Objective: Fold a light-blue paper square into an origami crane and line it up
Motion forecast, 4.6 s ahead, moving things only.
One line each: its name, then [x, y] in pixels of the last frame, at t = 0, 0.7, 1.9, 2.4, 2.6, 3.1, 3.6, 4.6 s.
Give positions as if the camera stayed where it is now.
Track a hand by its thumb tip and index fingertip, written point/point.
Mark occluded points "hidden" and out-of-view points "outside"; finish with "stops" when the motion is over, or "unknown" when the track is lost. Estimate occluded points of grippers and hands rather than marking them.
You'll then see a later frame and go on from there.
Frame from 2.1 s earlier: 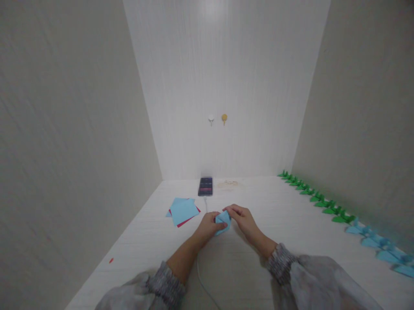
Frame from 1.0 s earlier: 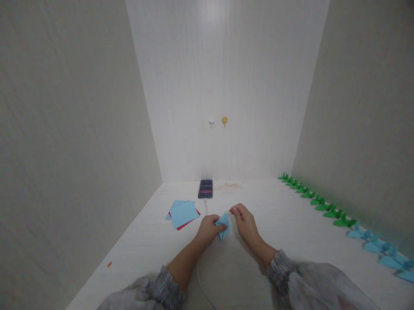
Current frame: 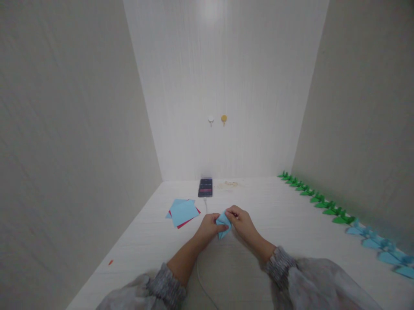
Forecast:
left hand: [229, 228]/[226, 225] [231, 225]/[228, 224] [226, 218]/[224, 216] [227, 224]/[226, 219] [227, 225]/[228, 218] [229, 227]/[232, 219] [226, 228]/[227, 218] [227, 219]/[222, 214]

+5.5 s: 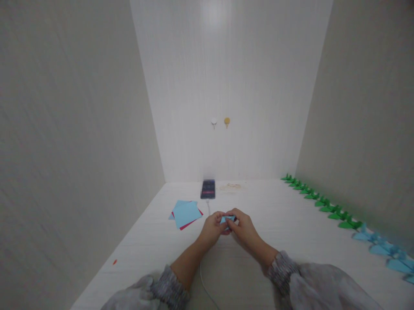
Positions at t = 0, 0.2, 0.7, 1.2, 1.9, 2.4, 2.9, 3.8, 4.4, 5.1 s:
right hand: [230, 220]/[225, 217] [230, 217]/[226, 216] [231, 215]/[228, 216] [230, 218]/[226, 216] [232, 218]/[228, 216] [232, 218]/[226, 217] [233, 214]/[228, 216] [231, 216]/[228, 222] [234, 213]/[234, 223] [231, 213]/[233, 220]

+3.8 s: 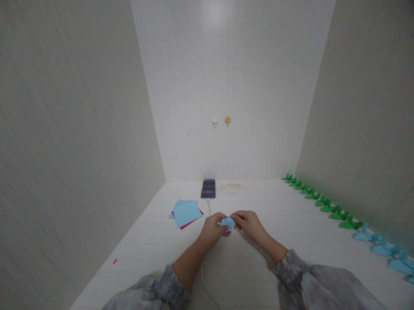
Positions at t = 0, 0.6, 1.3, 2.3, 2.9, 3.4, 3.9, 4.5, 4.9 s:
left hand: [230, 228]/[229, 220] [231, 228]/[228, 221] [231, 225]/[227, 218] [228, 219]/[230, 221] [230, 219]/[230, 222] [230, 218]/[231, 224] [233, 220]/[233, 224] [234, 228]/[229, 224] [234, 226]/[225, 216]

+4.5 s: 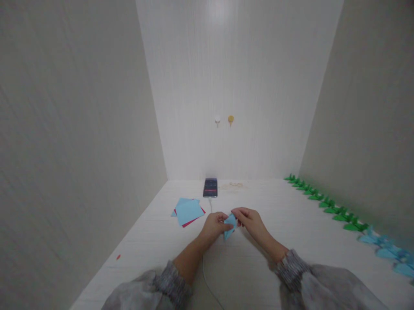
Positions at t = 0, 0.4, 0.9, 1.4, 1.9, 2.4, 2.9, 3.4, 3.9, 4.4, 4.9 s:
light-blue folded origami paper: [230, 224] [230, 221] [232, 221] [232, 224] [226, 214] [227, 215] [226, 221] [226, 225] [227, 216] [230, 220] [228, 217]
left hand: [235, 228]/[230, 223] [235, 225]/[226, 215] [236, 228]/[227, 213] [237, 225]/[228, 215] [230, 216]/[221, 207] [231, 217]/[223, 208] [228, 212]/[227, 213] [226, 210]/[225, 215] [220, 206]/[219, 214] [229, 217]/[226, 211] [229, 219]/[224, 210]
right hand: [234, 210]/[232, 217] [231, 215]/[233, 221] [234, 212]/[235, 215] [232, 213]/[237, 216] [230, 216]/[232, 216] [231, 216]/[233, 218] [230, 217]/[233, 212] [226, 225]/[228, 231] [230, 215]/[229, 220] [231, 219]/[231, 224] [234, 212]/[234, 216]

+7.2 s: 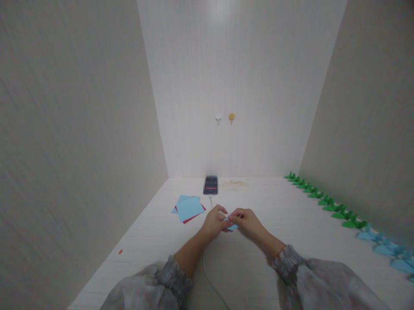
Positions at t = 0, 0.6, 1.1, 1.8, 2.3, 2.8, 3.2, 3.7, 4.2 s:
left hand: [235, 221]/[227, 213] [227, 210]/[224, 207] [230, 217]/[225, 209] [229, 220]/[226, 217] [230, 219]/[227, 217] [231, 222]/[226, 216] stops
right hand: [231, 217]/[231, 221] [236, 209]/[238, 216] [233, 212]/[236, 219] [234, 218]/[236, 211] [233, 225]/[231, 221] [234, 224]/[233, 225] [234, 224]/[233, 225] [234, 220]/[235, 224] [235, 218]/[236, 222]

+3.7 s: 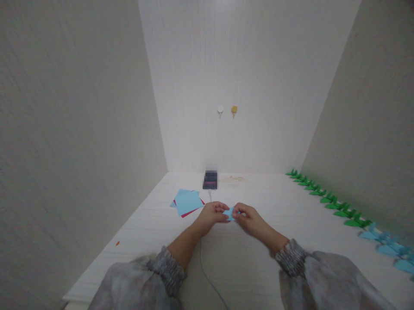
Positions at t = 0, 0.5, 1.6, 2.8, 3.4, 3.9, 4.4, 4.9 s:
right hand: [233, 214]/[234, 218] [234, 212]/[235, 216] [234, 211]/[235, 208] [232, 212]/[233, 200] [235, 212]/[235, 197] [231, 215]/[229, 211] [231, 213]/[230, 210] [232, 213]/[232, 213]

